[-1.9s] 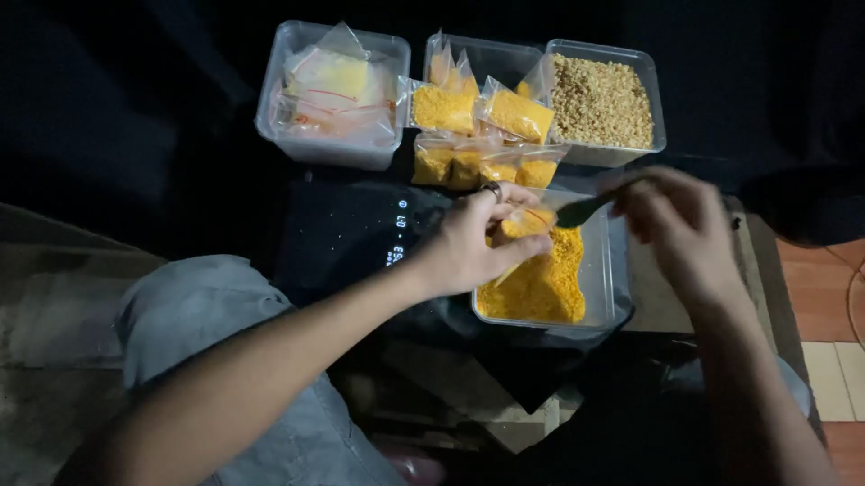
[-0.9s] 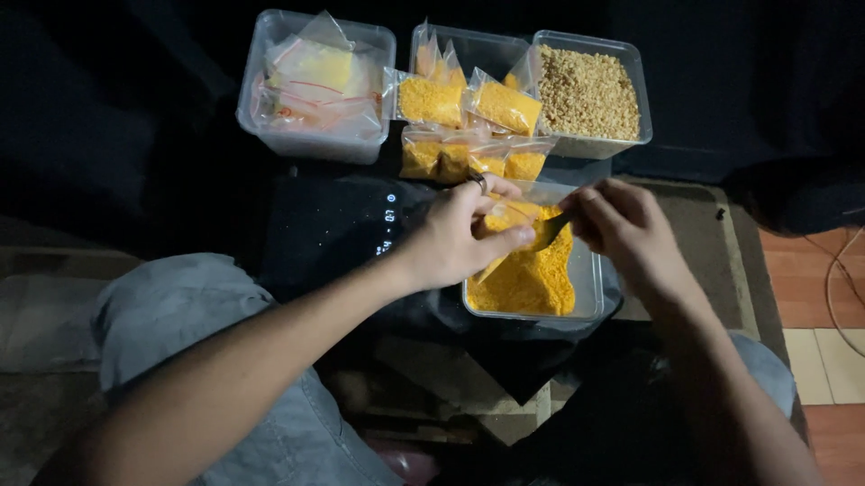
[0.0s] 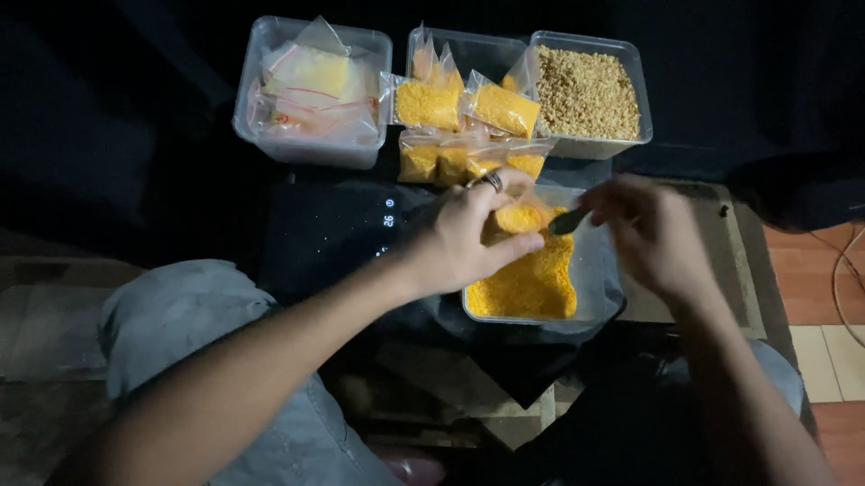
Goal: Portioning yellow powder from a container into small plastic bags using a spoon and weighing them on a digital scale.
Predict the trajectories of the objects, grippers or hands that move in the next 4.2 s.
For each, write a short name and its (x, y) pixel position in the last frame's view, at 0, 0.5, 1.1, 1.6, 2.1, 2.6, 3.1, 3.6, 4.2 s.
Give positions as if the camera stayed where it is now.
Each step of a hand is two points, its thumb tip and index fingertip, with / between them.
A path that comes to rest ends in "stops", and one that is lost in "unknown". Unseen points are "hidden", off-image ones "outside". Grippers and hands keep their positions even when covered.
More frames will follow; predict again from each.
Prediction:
green plastic spoon: (573, 219) (563, 247) hidden hidden hidden hidden hidden hidden hidden
small zip bag of yellow powder: (520, 220) (506, 214) (529, 219) (539, 225) (540, 223) (533, 225) (531, 229) (526, 231) (522, 239)
left hand: (544, 242)/(534, 189) (540, 230)/(535, 190) (532, 268)/(530, 186) (536, 271)/(534, 223) (513, 249)/(534, 193) (482, 257)/(491, 249) (487, 249)/(545, 196) (494, 261)/(499, 238) (497, 266)/(500, 241)
right hand: (601, 200)/(583, 205) (565, 235)/(569, 208) (528, 244)/(541, 184) (526, 253)/(539, 215) (547, 253)/(553, 220) (538, 259)/(535, 241) (535, 262)/(529, 241) (524, 263)/(514, 245) (526, 262)/(517, 254)

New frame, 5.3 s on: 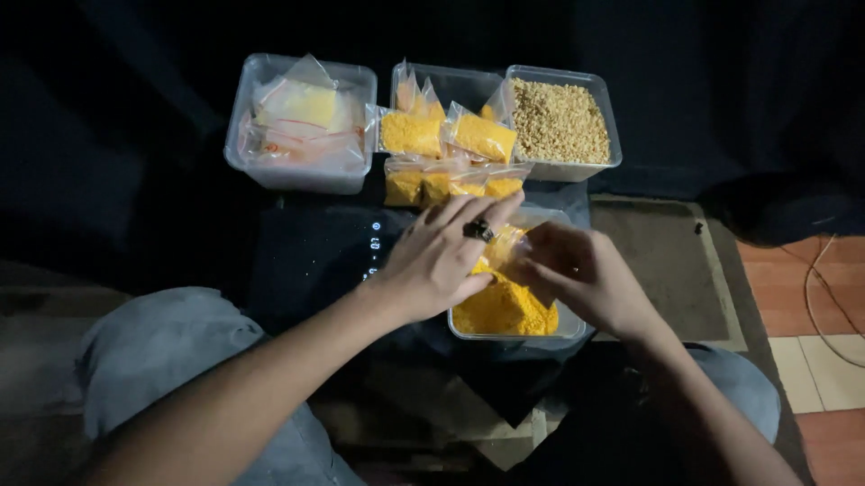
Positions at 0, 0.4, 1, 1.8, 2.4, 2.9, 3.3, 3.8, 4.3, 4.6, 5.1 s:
green plastic spoon: hidden hidden hidden hidden (545, 265) (515, 235) (487, 267) (569, 231) (539, 233) (537, 268) (546, 256)
small zip bag of yellow powder: (507, 248) (527, 235) (515, 258) (504, 254) (457, 212) (452, 206) (439, 205) (484, 246) (485, 256) (480, 253) (494, 259)
left hand: (485, 271)/(519, 197) (513, 275)/(492, 216) (523, 297)/(506, 267) (510, 289)/(527, 237) (524, 231)/(497, 196) (501, 201)/(484, 204) (484, 218)/(467, 207) (515, 269)/(487, 253) (525, 285)/(472, 282) (514, 276)/(481, 256) (520, 289)/(486, 257)
right hand: (521, 272)/(517, 255) (530, 245)/(532, 220) (535, 243)/(532, 231) (524, 251)/(532, 245) (562, 260)/(559, 252) (534, 228)/(533, 223) (495, 257)/(499, 255) (596, 218)/(581, 222) (573, 227)/(566, 226) (558, 254)/(554, 252) (529, 270)/(532, 269)

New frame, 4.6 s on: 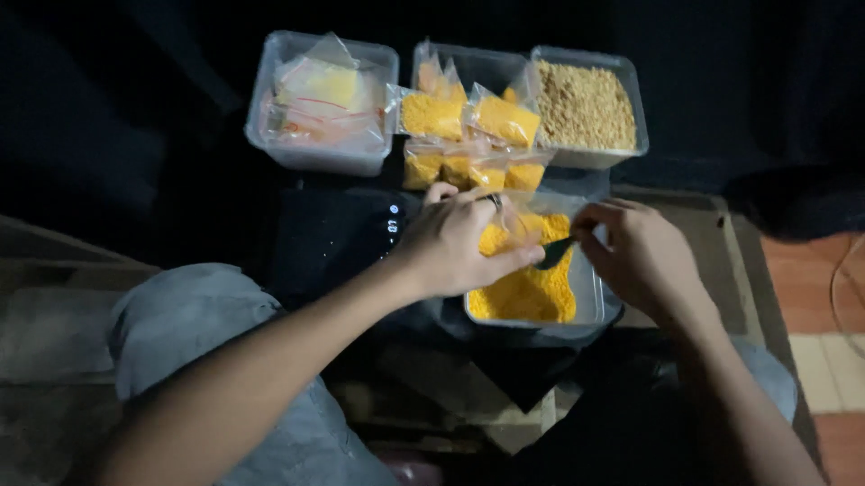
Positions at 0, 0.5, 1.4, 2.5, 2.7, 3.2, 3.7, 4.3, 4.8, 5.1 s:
green plastic spoon: (560, 248) (570, 237) (590, 214) (564, 229) (591, 209) (517, 270) (587, 224) (558, 226) (530, 274) (554, 246)
small zip bag of yellow powder: (504, 231) (519, 238) (523, 244) (519, 256) (514, 239) (481, 207) (512, 233) (511, 245) (511, 235) (513, 233)
left hand: (539, 255)/(504, 234) (545, 268)/(509, 236) (553, 269)/(520, 245) (556, 278)/(516, 278) (550, 262)/(528, 243) (515, 173)/(520, 174) (551, 250)/(526, 227) (556, 274)/(513, 267) (544, 257)/(517, 234) (544, 256)/(521, 233)
right hand: (582, 235)/(578, 233) (550, 251)/(553, 250) (613, 205)/(593, 201) (595, 218)/(592, 221) (626, 199)/(617, 191) (520, 259)/(523, 261) (603, 207)/(592, 215) (589, 215)/(582, 213) (542, 265)/(538, 257) (561, 238)/(554, 236)

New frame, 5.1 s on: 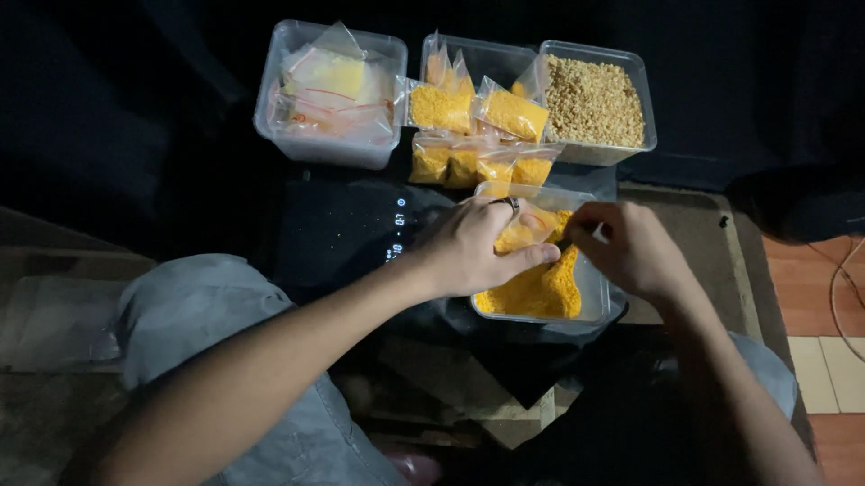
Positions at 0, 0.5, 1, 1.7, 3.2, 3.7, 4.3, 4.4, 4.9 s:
green plastic spoon: (564, 243) (582, 212) (554, 230) (599, 208) (548, 235) stops
small zip bag of yellow powder: (524, 229) (529, 239) (519, 225) (525, 232) (538, 213) (543, 239) (517, 228) (517, 232) (518, 245)
left hand: (556, 253)/(532, 230) (561, 273)/(516, 264) (556, 246)/(535, 225) (558, 259)/(536, 238) (538, 250)/(547, 172) (547, 270)/(545, 234) (525, 238)/(526, 211) (525, 238)/(526, 216) (535, 255)/(533, 236)
right hand: (571, 236)/(564, 233) (619, 205)/(602, 203) (567, 226)/(557, 222) (630, 192)/(611, 189) (574, 218)/(570, 191) (559, 233)/(563, 219) (553, 239)/(551, 239) (548, 247)/(544, 229) (557, 254)/(542, 243)

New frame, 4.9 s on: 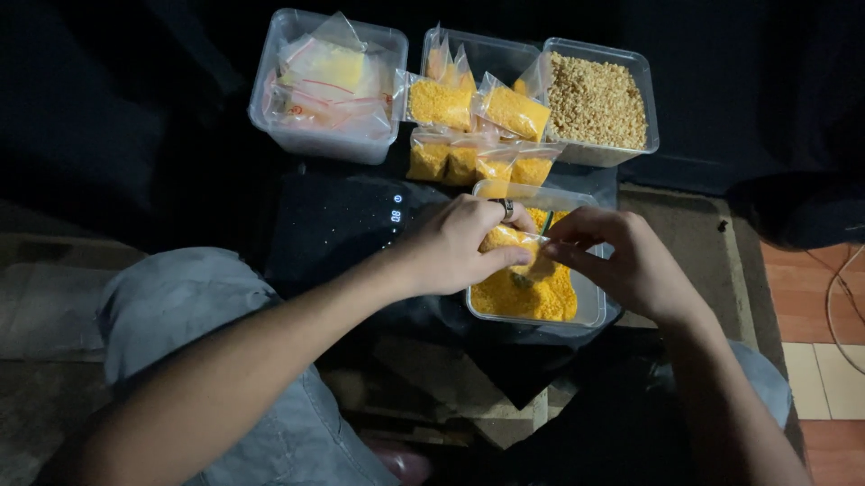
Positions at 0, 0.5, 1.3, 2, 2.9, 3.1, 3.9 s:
small zip bag of yellow powder: (516, 247) (517, 249) (525, 257) (537, 250) (497, 99) outside (479, 67)
left hand: (533, 257)/(532, 238) (534, 253)/(531, 235) (529, 273)/(522, 245) (551, 289)/(545, 232) (493, 56)/(479, 77) outside (485, 46)/(468, 59)
right hand: (555, 257)/(540, 245) (552, 250)/(542, 244) (553, 249)/(543, 244) (552, 238)/(549, 223) (590, 162)/(581, 173) (581, 146)/(588, 209) (559, 193)/(556, 204)

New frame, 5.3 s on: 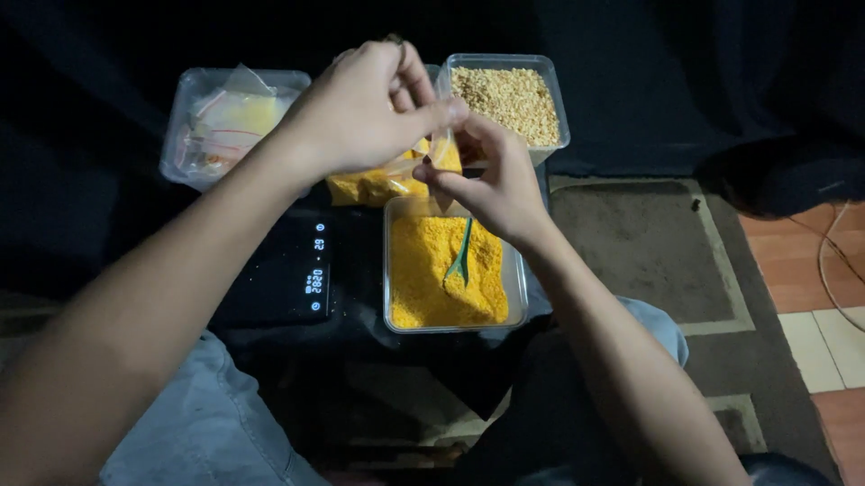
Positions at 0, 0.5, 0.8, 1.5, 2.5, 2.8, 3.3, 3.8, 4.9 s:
small zip bag of yellow powder: (442, 142) (426, 115) (435, 96) (388, 97) stops
nearly empty clear zip bag: hidden hidden hidden hidden (431, 111) (392, 221) (404, 206) (371, 221) (370, 226)
left hand: (466, 107)/(426, 113) (400, 67)/(420, 59) (420, 48)/(431, 48) (366, 129)/(380, 124) (420, 89)/(424, 85) (387, 187)/(386, 182) (389, 214)/(402, 201) (381, 196)/(398, 199) (382, 214)/(407, 223)
right hand: (413, 174)/(426, 144) (446, 177)/(465, 122) (457, 155)/(466, 148) (438, 166)/(424, 146) (444, 134)/(454, 95) (389, 201)/(378, 193) (396, 199)/(419, 203) (378, 224)/(399, 216) (383, 204)/(391, 206)

